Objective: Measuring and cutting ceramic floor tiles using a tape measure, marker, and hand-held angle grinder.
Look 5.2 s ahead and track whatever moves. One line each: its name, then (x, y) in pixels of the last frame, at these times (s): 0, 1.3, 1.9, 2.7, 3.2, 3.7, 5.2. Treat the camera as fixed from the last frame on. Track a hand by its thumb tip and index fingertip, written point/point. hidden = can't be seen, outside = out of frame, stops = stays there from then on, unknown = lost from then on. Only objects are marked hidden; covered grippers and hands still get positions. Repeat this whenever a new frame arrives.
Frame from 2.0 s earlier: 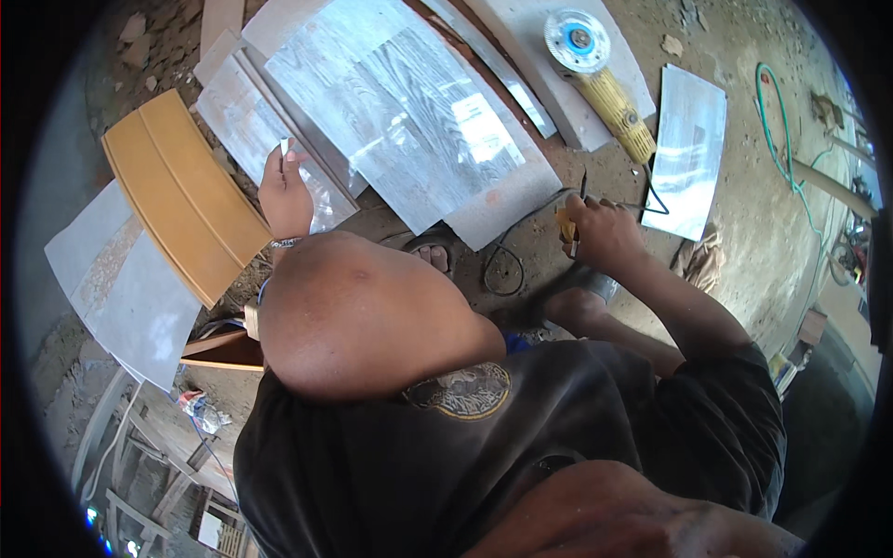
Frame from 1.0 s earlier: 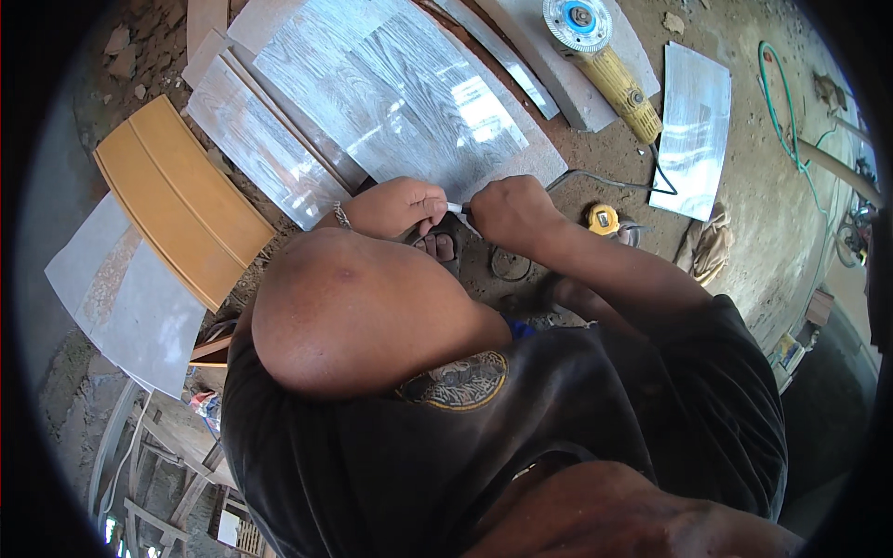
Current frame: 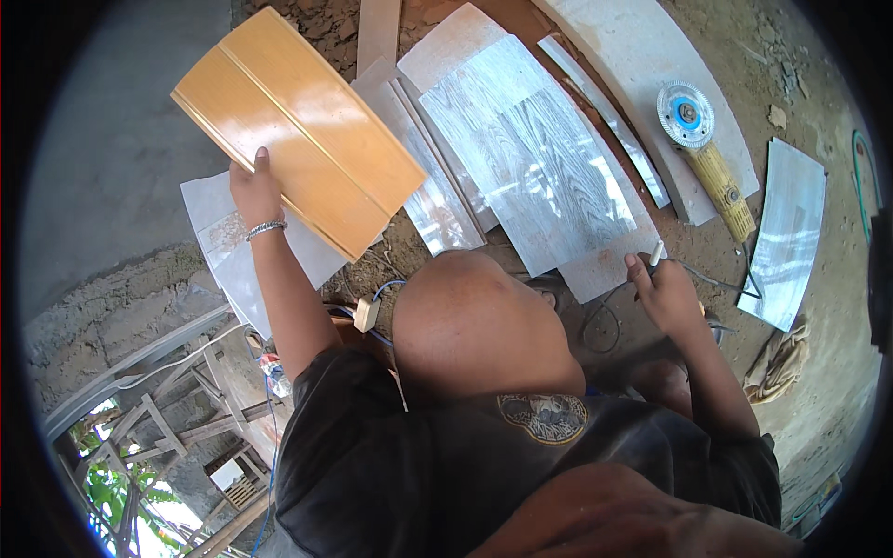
orange wood-grain panel: (297, 128) (486, 173) (520, 173) (518, 163) (520, 165) (528, 167) (526, 161)
black marker pen: (646, 276) (611, 281) (614, 267) (623, 259) (625, 253) (616, 241) (618, 242)
white marker cap: (657, 252) (616, 256) (633, 243) (647, 233) (651, 231) (636, 220) (643, 222)
left hand: (266, 153)/(260, 150) (426, 165)/(440, 183) (444, 153)/(449, 167) (449, 149)/(457, 167) (451, 150)/(451, 158) (448, 147)/(454, 153) (447, 143)/(440, 151)
right hand: (629, 259)/(640, 277) (594, 273)/(597, 279) (605, 250)/(605, 262) (614, 241)/(611, 255) stops

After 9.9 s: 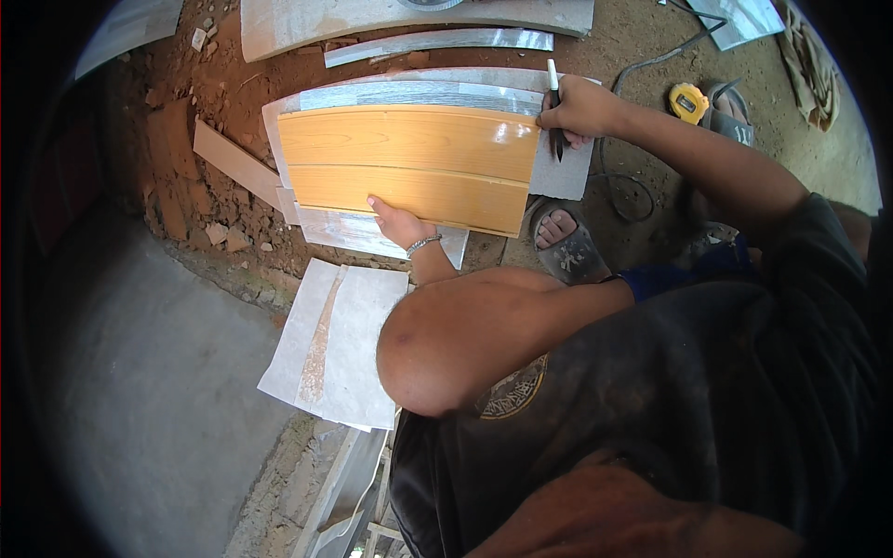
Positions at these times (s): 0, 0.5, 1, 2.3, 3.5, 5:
orange wood-grain panel: (406, 160) (407, 161) (405, 146) (415, 146) (415, 156) (414, 144)
black marker pen: (555, 112) (556, 113) (568, 112) (569, 112) (560, 114) (331, 83)
white marker cap: (553, 74) (552, 75) (565, 70) (567, 70) (558, 72) (356, 69)
right hand: (545, 120)/(563, 131) (544, 120)/(560, 129) (549, 115)/(565, 120) (551, 116)/(566, 120) (543, 119)/(559, 126) (332, 86)/(324, 83)

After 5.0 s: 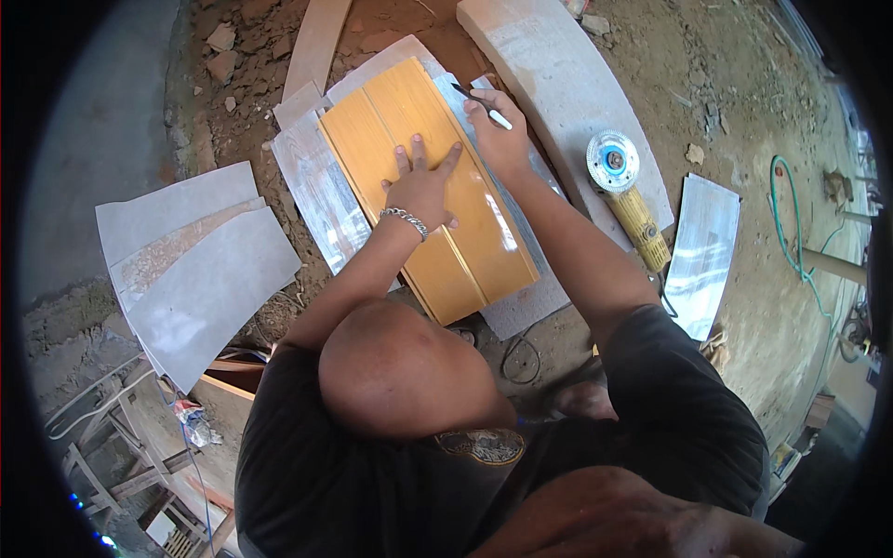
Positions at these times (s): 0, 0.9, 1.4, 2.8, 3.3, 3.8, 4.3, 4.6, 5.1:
black marker pen: (477, 102) (509, 185) (556, 287) (565, 303) (528, 292) (547, 264) (558, 244) (545, 251) (680, 299)
white marker cap: (500, 120) (530, 200) (574, 308) (585, 327) (514, 247) (468, 204) (499, 241) (489, 252) hidden
left hand: (449, 225)/(459, 145) (448, 224)/(456, 146) (441, 213)/(453, 141) (443, 213)/(451, 141) (491, 228)/(494, 216) (453, 195)/(457, 193) (493, 242)/(492, 235) (492, 241)/(475, 238) (377, 186)/(354, 178)
right hand: (476, 104)/(472, 95) (508, 190)/(507, 181) (557, 297)/(556, 284) (565, 317)/(566, 300) (507, 273)/(524, 289) (539, 256)/(537, 267) (556, 238)/(551, 237) (535, 252)/(532, 248) (658, 324)/(638, 308)

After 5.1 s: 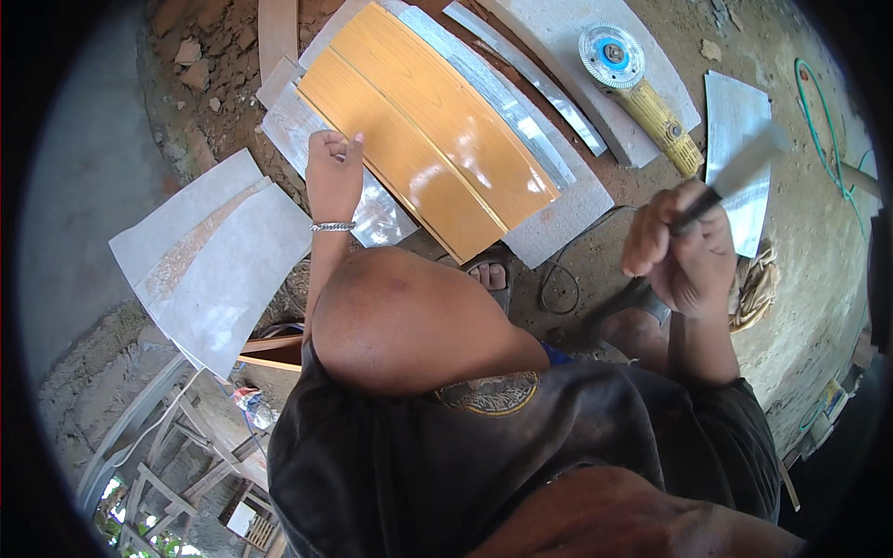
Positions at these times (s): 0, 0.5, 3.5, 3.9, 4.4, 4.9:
orange wood-grain panel: (428, 126) (428, 126) (428, 126) (425, 121) (415, 123) (284, 156)
black marker pen: (712, 195) (758, 360) hidden hidden hidden hidden
left hand: (365, 134)/(342, 133) (373, 142)/(345, 140) (188, 78)/(226, 53) (381, 167)/(382, 176) (371, 150)/(370, 148) (245, 196)/(245, 185)
right hand: (688, 229)/(660, 211) (703, 350)/(701, 299) (830, 335)/(818, 281) (549, 259)/(547, 253) unknown

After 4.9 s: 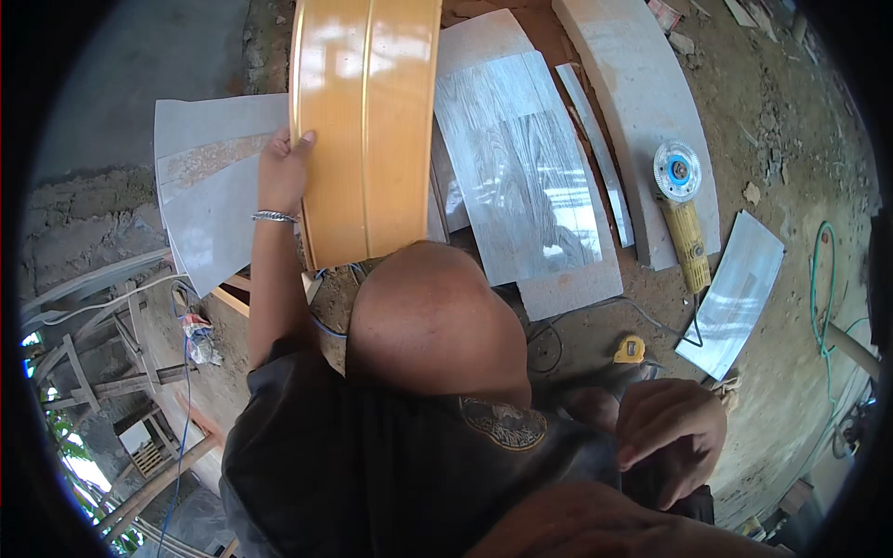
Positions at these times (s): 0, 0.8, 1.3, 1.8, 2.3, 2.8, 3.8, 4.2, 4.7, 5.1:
orange wood-grain panel: (366, 119) (305, 143) stops
gray wood-grain ceramic tile: (527, 165) (527, 165) (524, 166) (543, 140) (547, 144) (547, 142) (534, 144) stops
yellow angle grinder: (684, 219) (684, 219) (684, 219) (684, 219) (684, 217) (681, 200) (563, 52) (548, 58) (539, 64) (534, 68)
left hand: (312, 135)/(315, 125) (509, 235)/(513, 198) (461, 176)/(455, 188) (493, 144)/(496, 146) (469, 157)/(452, 82) (478, 154)/(483, 64) (568, 148)/(546, 140) (534, 48)/(541, 51) (526, 53)/(532, 58) (524, 59)/(529, 61)
right hand: (660, 515)/(627, 458) (503, 377)/(504, 363) (554, 295)/(560, 295) (524, 313)/(523, 314) (663, 249)/(695, 230) (666, 244)/(693, 226) (541, 67)/(543, 68) (535, 85)/(553, 77) (527, 90)/(548, 82) (523, 94)/(544, 89)

